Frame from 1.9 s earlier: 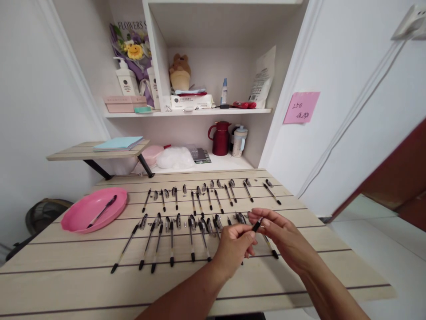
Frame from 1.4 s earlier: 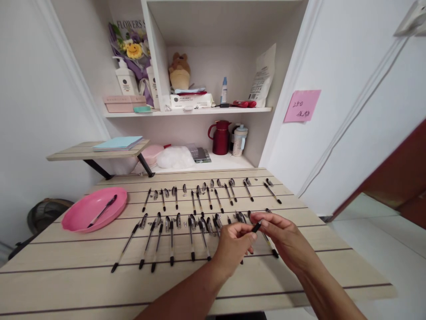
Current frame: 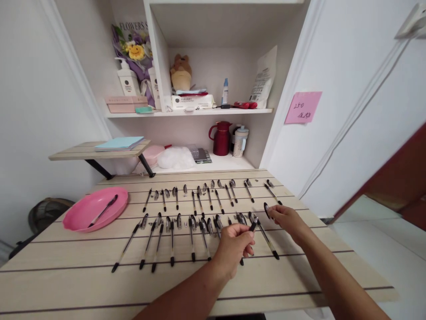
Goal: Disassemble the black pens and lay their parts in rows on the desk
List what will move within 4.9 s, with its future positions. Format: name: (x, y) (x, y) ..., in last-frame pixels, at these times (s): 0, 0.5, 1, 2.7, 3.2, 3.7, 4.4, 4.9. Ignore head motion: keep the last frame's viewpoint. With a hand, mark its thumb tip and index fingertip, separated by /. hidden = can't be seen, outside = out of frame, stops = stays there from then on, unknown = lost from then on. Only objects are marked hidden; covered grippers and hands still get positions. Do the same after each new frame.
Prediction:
black gel pen: (248, 236) (248, 236) (248, 237) hidden (103, 211) stops
black gel pen: (267, 238) (267, 238) (267, 238) (267, 238) (263, 235) (254, 249) (238, 246) (244, 248)
clear pen cap with black clip: (267, 210) (264, 208) (256, 220) hidden (112, 201) stops
right hand: (267, 210)/(269, 217) (264, 209)/(261, 200) (257, 220)/(255, 221) unknown

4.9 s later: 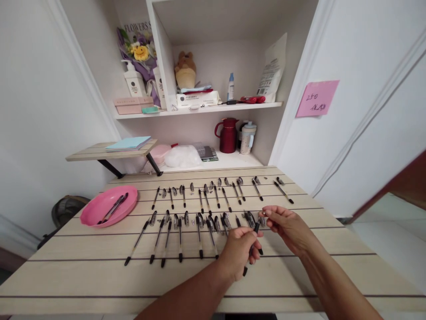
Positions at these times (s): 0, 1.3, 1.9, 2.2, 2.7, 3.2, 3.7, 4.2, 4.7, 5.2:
small silver pen tip: (262, 213) (263, 221) (263, 222) (262, 223) (262, 221) (262, 221) (262, 222) (258, 215) stops
left hand: (257, 234)/(263, 237) (259, 238)/(265, 246) (258, 237)/(264, 248) (257, 237)/(263, 245) (258, 236)/(264, 244) (257, 237)/(262, 248) (257, 236)/(262, 248) (254, 232)/(261, 233) stops
right hand: (265, 212)/(264, 213) (264, 223)/(259, 221) (263, 223)/(259, 223) (262, 222)/(262, 226) (262, 220)/(258, 220) (260, 225)/(261, 226) (260, 222)/(257, 222) (280, 205)/(276, 208) (255, 219)/(256, 225) (261, 215)/(267, 219)

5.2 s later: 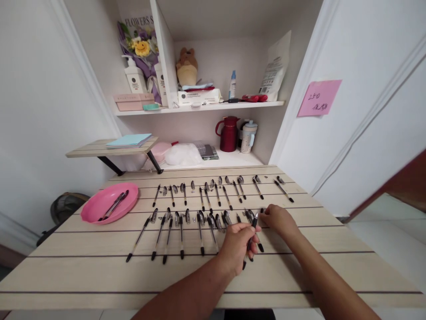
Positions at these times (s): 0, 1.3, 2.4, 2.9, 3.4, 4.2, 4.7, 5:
black gel pen: (250, 240) (255, 237) (221, 208) hidden hidden hidden hidden hidden
black gel pen: (259, 243) (259, 243) (259, 243) (259, 243) (259, 243) (245, 230) (226, 231) (226, 230)
clear pen cap with black clip: (262, 213) (263, 212) (227, 194) hidden hidden hidden hidden hidden
left hand: (255, 229)/(261, 230) (262, 232)/(264, 233) (222, 212)/(223, 205) unknown
right hand: (262, 213)/(267, 217) (261, 212)/(265, 215) (263, 223)/(262, 225) (264, 231)/(265, 235) (258, 232)/(260, 235) (249, 233)/(255, 243) (239, 208)/(239, 209) (244, 200)/(246, 204)

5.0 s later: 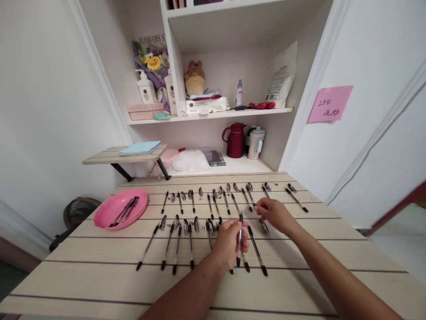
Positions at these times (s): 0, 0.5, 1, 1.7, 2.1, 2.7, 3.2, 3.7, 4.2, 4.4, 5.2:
black gel pen: (240, 241) (249, 248) (251, 247) (250, 242) (250, 241) (250, 241) (249, 240) (248, 238) (249, 239) stops
small silver pen tip: (254, 205) (265, 217) (264, 219) (261, 224) (261, 225) hidden hidden hidden (260, 225) (260, 223) (258, 218)
left hand: (242, 223)/(246, 225) (257, 235)/(261, 241) (259, 239)/(262, 249) (258, 237)/(260, 248) (258, 238)/(262, 246) (257, 238)/(262, 246) (257, 238)/(262, 242) (255, 237)/(262, 240) (256, 237)/(262, 236) (255, 237)/(261, 238) (253, 232)/(258, 234)
right hand: (255, 209)/(257, 213) (268, 217)/(265, 216) (264, 221)/(260, 214) (260, 226)/(258, 227) (262, 227)/(257, 225) (261, 226)/(262, 228) (261, 225)/(261, 226) (260, 225)/(255, 220) (260, 225)/(255, 221) (259, 224)/(255, 221) (263, 223)/(267, 228)

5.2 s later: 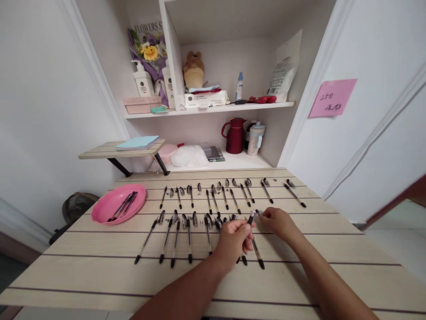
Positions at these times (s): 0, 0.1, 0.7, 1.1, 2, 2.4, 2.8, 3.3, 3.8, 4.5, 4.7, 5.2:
black gel pen: (245, 236) (245, 236) (247, 232) (246, 234) (208, 199) (124, 177) hidden hidden hidden hidden hidden hidden
black gel pen: (257, 250) (257, 250) (257, 250) (257, 250) (257, 250) (257, 250) (257, 250) (250, 247) (241, 254) (222, 242) (225, 243) (227, 245)
clear pen cap with black clip: (259, 215) (258, 210) (256, 206) (255, 214) (212, 184) (134, 168) hidden hidden hidden hidden hidden hidden
left hand: (250, 226)/(255, 228) (249, 225)/(256, 227) (250, 227)/(256, 230) (254, 231)/(256, 226) (210, 195)/(210, 192) (133, 176)/(131, 178) unknown
right hand: (260, 218)/(264, 222) (259, 212)/(262, 216) (256, 207)/(252, 204) (253, 214)/(252, 214) (255, 229)/(257, 235) (250, 235)/(253, 237) (250, 237)/(253, 239) (247, 236)/(255, 243) (244, 233)/(247, 244) (239, 218)/(238, 222) (241, 211)/(239, 214) (246, 214)/(246, 217)

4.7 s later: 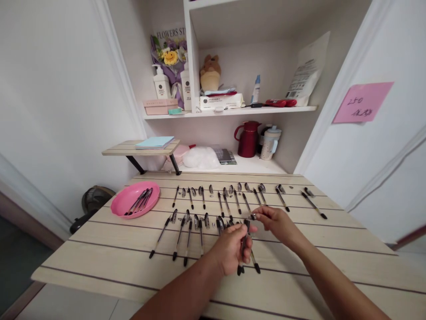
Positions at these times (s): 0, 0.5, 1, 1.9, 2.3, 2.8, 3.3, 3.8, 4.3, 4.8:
black gel pen: (244, 246) (246, 248) (247, 249) (249, 241) (248, 240) (247, 240) (249, 241) (247, 239) (239, 234) (240, 234)
clear pen cap with black clip: (250, 228) (250, 228) (250, 228) (250, 228) (250, 228) (250, 228) (250, 228) (250, 228) (250, 228) (252, 219)
small silver pen tip: (253, 215) (262, 217) (261, 227) (260, 225) (259, 224) hidden hidden hidden (246, 213) (247, 214)
left hand: (246, 226)/(255, 231) (252, 232)/(262, 239) (254, 235)/(263, 242) (256, 236)/(259, 247) (255, 234)/(256, 250) (256, 234)/(256, 249) (256, 235)/(257, 251) (256, 234)/(257, 245) (246, 224)/(250, 226) (244, 224)/(250, 226)
right hand: (257, 215)/(254, 218) (264, 218)/(264, 222) (260, 226)/(262, 228) (260, 225)/(256, 223) (259, 225)/(254, 222) (259, 228)/(255, 225) (260, 227)/(254, 225) (259, 225)/(254, 222) (259, 215)/(258, 219) (254, 220)/(259, 224)

